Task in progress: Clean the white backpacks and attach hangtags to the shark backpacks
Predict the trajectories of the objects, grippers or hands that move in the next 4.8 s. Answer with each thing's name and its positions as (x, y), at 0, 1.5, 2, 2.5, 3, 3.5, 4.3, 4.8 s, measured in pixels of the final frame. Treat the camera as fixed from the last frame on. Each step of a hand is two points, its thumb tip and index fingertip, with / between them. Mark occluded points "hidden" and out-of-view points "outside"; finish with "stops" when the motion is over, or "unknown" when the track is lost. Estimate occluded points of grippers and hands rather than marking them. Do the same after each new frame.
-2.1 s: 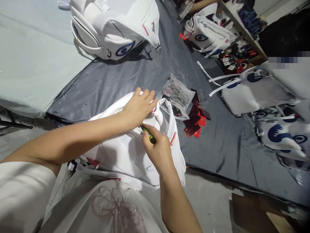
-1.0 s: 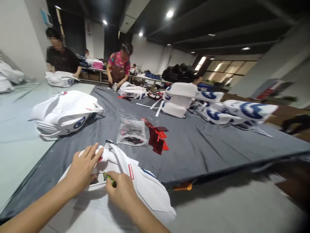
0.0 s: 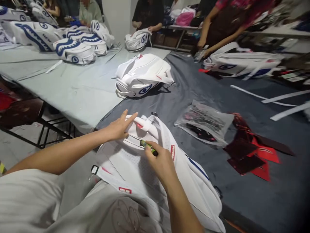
white shark backpack: (157, 165) (150, 160) (149, 158) (148, 158) (145, 159) (145, 157) (147, 156) (140, 157)
green pen-shaped tool: (150, 148) (138, 140) (137, 138) (136, 139) (134, 139) (133, 137) (135, 138) (176, 131)
left hand: (126, 132)/(137, 113) (126, 129)/(135, 109) (128, 129)/(132, 108) (127, 130)/(132, 109) (126, 130)/(132, 109) (126, 130)/(133, 109) (126, 129)/(132, 110) (130, 126)/(131, 109)
right hand: (147, 145)/(143, 142) (135, 140)/(134, 137) (134, 140)/(132, 135) (132, 140)/(130, 134) (132, 139)/(129, 134) (131, 138)/(129, 134) (132, 138)/(129, 134) (174, 128)/(166, 129)

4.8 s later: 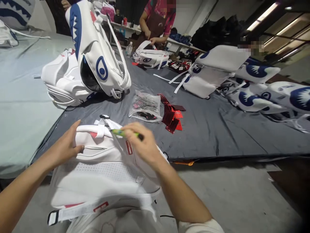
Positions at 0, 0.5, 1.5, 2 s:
white shark backpack: (108, 168) (118, 157) (117, 161) (114, 169)
green pen-shaped tool: (127, 133) (159, 121) stops
black and pink hangtag: hidden hidden (145, 119) (134, 121)
right hand: (124, 131)/(119, 132) (149, 118)/(148, 113) (145, 122)/(145, 121) (136, 119)/(138, 121)

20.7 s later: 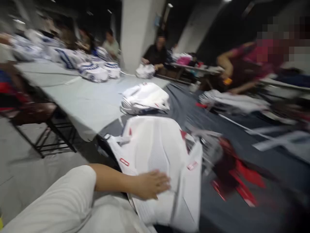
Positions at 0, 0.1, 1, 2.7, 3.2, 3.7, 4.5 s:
white shark backpack: (157, 167) (145, 162) (150, 151) hidden (150, 145) (158, 162) (144, 146)
green pen-shaped tool: hidden hidden (180, 196) hidden hidden (218, 185) (200, 184)
left hand: (157, 203)/(168, 189) (156, 204)/(167, 192) (167, 173)/(175, 171) unknown

